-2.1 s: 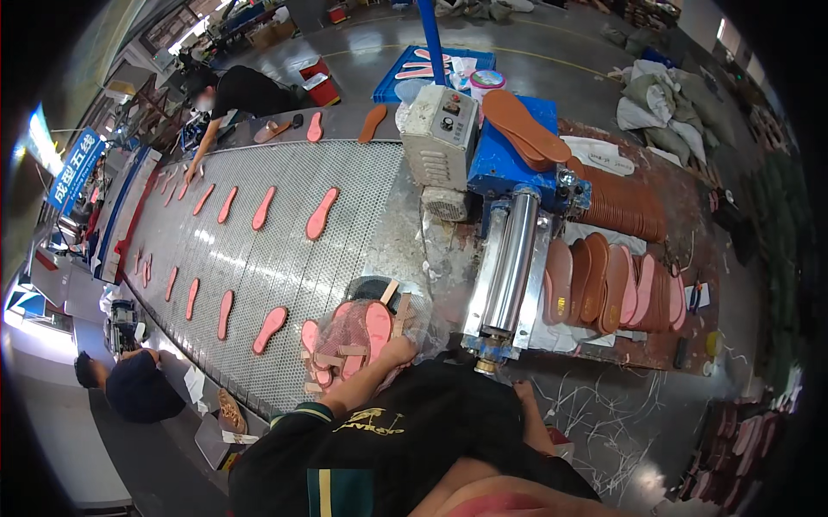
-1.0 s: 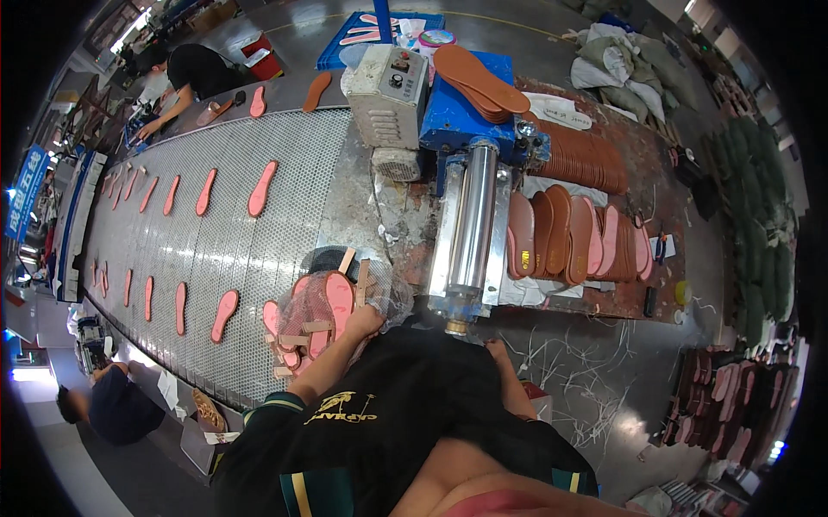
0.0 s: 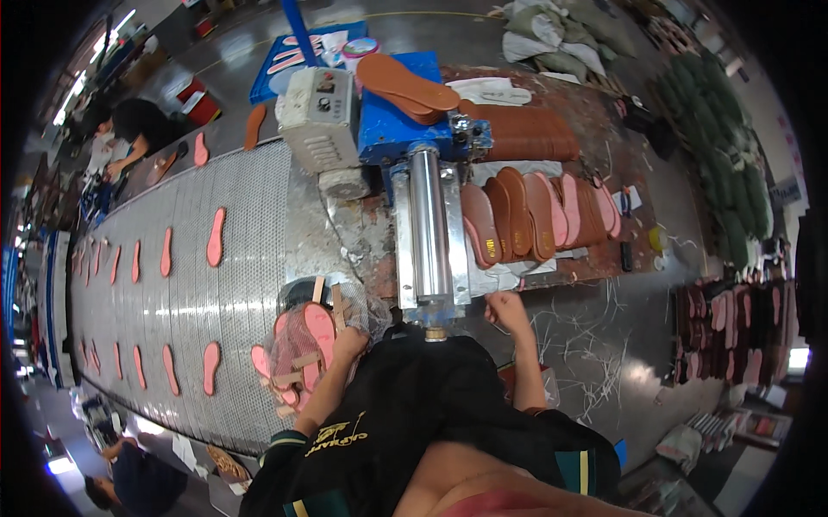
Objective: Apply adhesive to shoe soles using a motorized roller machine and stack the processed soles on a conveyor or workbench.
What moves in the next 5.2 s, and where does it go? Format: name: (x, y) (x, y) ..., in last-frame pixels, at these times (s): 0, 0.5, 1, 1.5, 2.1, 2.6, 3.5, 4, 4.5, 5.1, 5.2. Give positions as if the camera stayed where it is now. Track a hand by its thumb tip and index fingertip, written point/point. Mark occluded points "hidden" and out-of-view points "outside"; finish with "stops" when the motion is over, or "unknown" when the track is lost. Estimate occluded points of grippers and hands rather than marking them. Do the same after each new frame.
brown insole with pink underside: (406, 83) (417, 84) (414, 83) (484, 152) (465, 248) (388, 253) (293, 267) (247, 234) stops
brown insole with pink underside: (515, 211) (515, 211) (515, 211) (515, 211) (515, 211) (515, 211) (515, 211) (515, 211) (515, 211) (522, 210) (541, 215)
left hand: (365, 335)/(360, 343) (369, 334)/(367, 341) (365, 329)/(365, 337) (363, 329)/(368, 333) (405, 283)/(411, 232) (356, 279)/(366, 236) (260, 287)/(281, 278) (284, 299)/(291, 306) (370, 335)/(371, 336) (363, 336)/(368, 338) (357, 333)/(364, 333)
right hand: (488, 294)/(488, 308) (468, 103)/(479, 97) (488, 107)/(489, 104) (551, 172)/(545, 160) (526, 244)/(511, 239) (472, 315)/(468, 322) (490, 338)/(488, 345) (508, 321)/(506, 326) (508, 246)/(517, 243) (533, 238)/(535, 235) (563, 238)/(561, 233)

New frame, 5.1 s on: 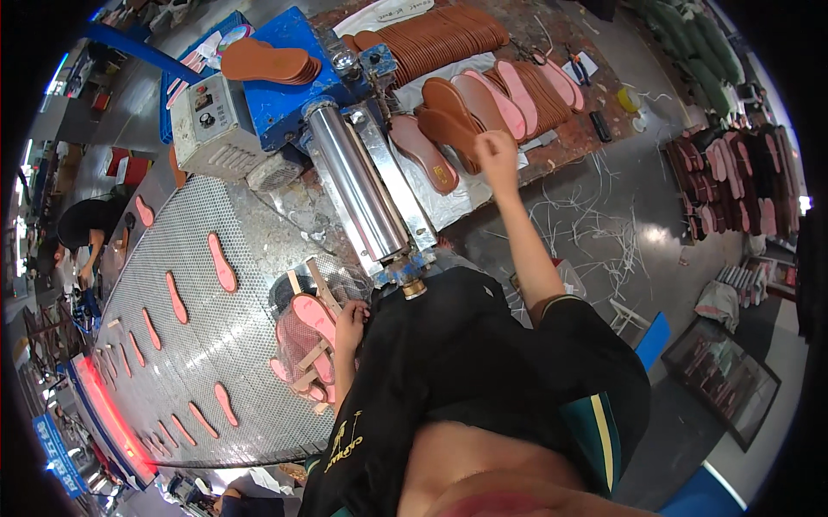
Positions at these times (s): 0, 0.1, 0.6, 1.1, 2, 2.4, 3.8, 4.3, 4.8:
brown insole with pink underside: (455, 118) (477, 115) (415, 175) (315, 227) (251, 399) (246, 406) (262, 386) (259, 391) (257, 395)
left hand: (359, 308)/(365, 307) (352, 307)/(358, 305) (331, 238)/(318, 199) (318, 247)/(297, 202) (268, 397)/(267, 393) (298, 325)/(292, 320) (280, 415)/(273, 422) (274, 414)/(271, 420) (273, 414)/(276, 417)
right hand: (481, 141)/(483, 137) (514, 129)/(510, 125) (449, 130)/(440, 137) (447, 235)/(452, 241) (472, 243)/(473, 247) (478, 252)/(477, 255) (576, 121)/(579, 118) (298, 53)/(305, 21) (303, 72)/(315, 38)

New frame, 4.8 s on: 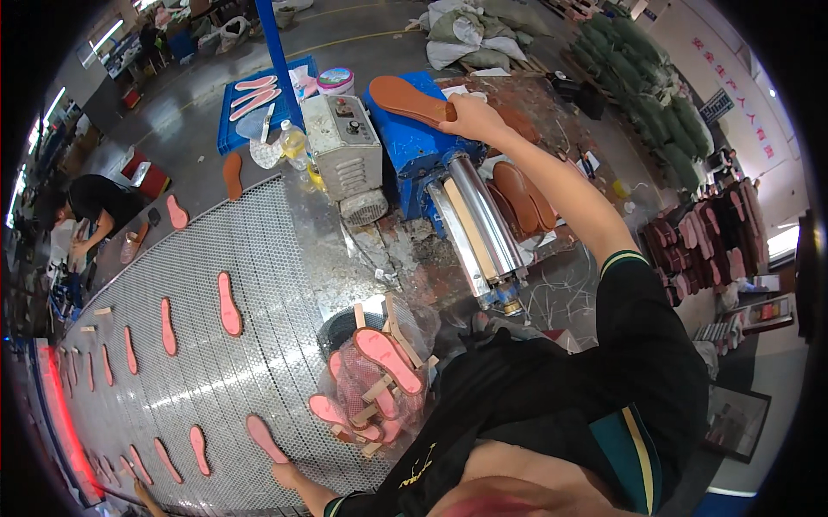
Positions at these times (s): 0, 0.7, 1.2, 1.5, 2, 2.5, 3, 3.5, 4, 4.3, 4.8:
brown insole with pink underside: (411, 101) (533, 200) (449, 236) (390, 260) (353, 316) (300, 297) (259, 297) stops
brown insole with pink underside: (516, 196) (516, 196) (516, 196) (516, 196) (516, 196) (516, 196) (516, 196) (516, 196) (516, 196) (523, 186) (539, 192)
left hand: (282, 463)/(283, 467) (348, 339)/(339, 322) (446, 261)/(438, 214) (395, 289)/(384, 247) (343, 323)/(355, 319) (279, 319)/(295, 305) (311, 334)/(317, 333) (406, 315)/(410, 311) (431, 305)/(434, 302) (431, 307)/(433, 304) (429, 278)/(423, 269)
right hand: (444, 126)/(454, 104) (568, 192)/(558, 182) (534, 280)/(534, 287) (554, 319)/(555, 324) (544, 280)/(540, 283) (550, 299)/(548, 304) (539, 286)/(541, 293) (520, 226)/(531, 205) (521, 228)/(526, 200) (526, 216)/(534, 196) (565, 186)/(557, 188)

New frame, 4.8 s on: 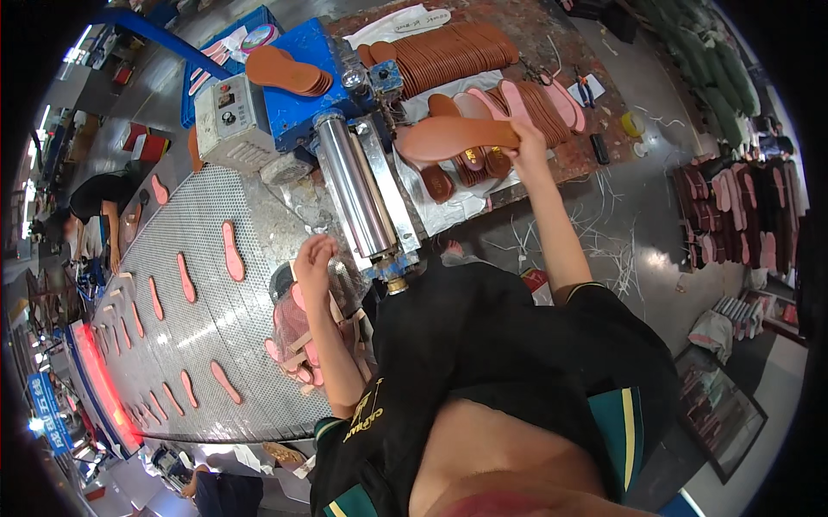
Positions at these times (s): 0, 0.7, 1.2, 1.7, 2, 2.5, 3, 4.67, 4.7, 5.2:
brown insole with pink underside: (455, 137) (333, 203) (274, 296) (237, 378) stops
brown insole with pink underside: (283, 71) (283, 71) (283, 71) (283, 71) (283, 71) (289, 63) (317, 51) (252, 288) (258, 286) (261, 232)
left hand: (326, 246)/(324, 236) (327, 230)/(305, 192) (297, 293)/(289, 277) (267, 378)/(269, 370) (275, 365)/(274, 364) (284, 308)/(285, 302) (327, 291)/(330, 278) (245, 294)/(255, 288) (249, 295)/(259, 291) (251, 241)/(256, 239)
right hand: (513, 123)/(501, 125) (468, 247)/(473, 252) (490, 254)/(483, 252) (467, 248)/(472, 251) (490, 190)/(495, 196) (310, 76)/(325, 51) (349, 46)/(355, 32) (475, 253)/(476, 255) (476, 255)/(477, 256) (488, 286)/(490, 288)

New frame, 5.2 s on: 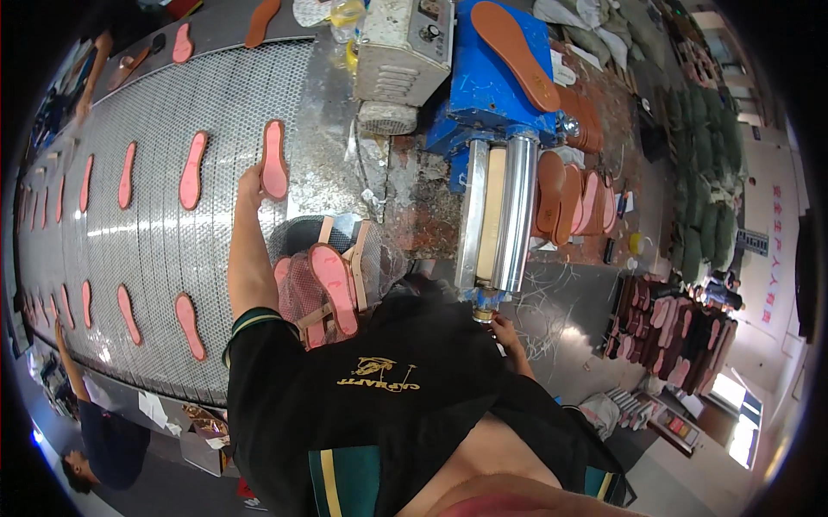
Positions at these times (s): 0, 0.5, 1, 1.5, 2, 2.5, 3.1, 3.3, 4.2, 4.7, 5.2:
brown insole with pink underside: (273, 159) (274, 167) (257, 152) stops
brown insole with pink underside: (550, 191) (550, 191) (550, 191) (545, 195) (516, 209) (448, 198) (253, 287) (220, 306) (220, 309) (225, 312) (219, 303)
left hand: (261, 164)/(267, 165) (281, 163)/(277, 166) (331, 227)/(333, 223) (338, 242)/(334, 231) (441, 225)/(438, 189) (431, 220)/(454, 176) (244, 309)/(237, 295) (211, 329)/(214, 324) (221, 326)/(202, 315) (226, 329)/(218, 328) (219, 311)/(199, 306)
right hand: (489, 319)/(487, 321) (503, 298)/(501, 300) (540, 215)/(554, 212) (560, 209)/(564, 205) (562, 213)/(547, 209) (509, 250)/(500, 258) (477, 283)/(477, 283) (484, 273)/(485, 277) (509, 293)/(506, 296) (523, 289)/(521, 293) (580, 138)/(591, 126)

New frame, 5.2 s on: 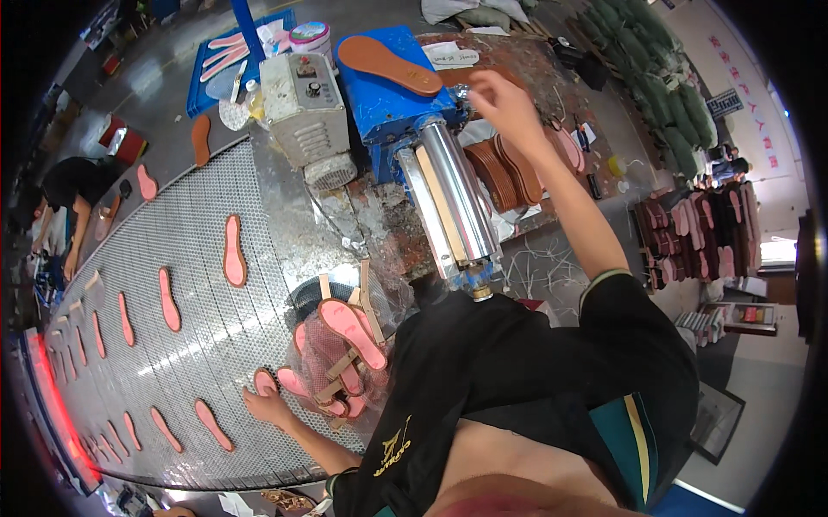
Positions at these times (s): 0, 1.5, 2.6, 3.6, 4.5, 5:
brown insole with pink underside: (265, 386) (247, 404) stops
brown insole with pink underside: (389, 65) (505, 197) (374, 233) (262, 242) (259, 223) (261, 219)
left hand: (264, 388)/(245, 390) (382, 265)/(379, 259) (354, 270)/(338, 233) (261, 267)/(261, 261) (261, 246)/(256, 234) (304, 263)/(290, 251)
right hand: (474, 98)/(479, 83) (553, 163)/(547, 175) (493, 259)/(495, 268) (513, 296)/(511, 299) (514, 311)/(512, 315) (522, 206)/(532, 199)

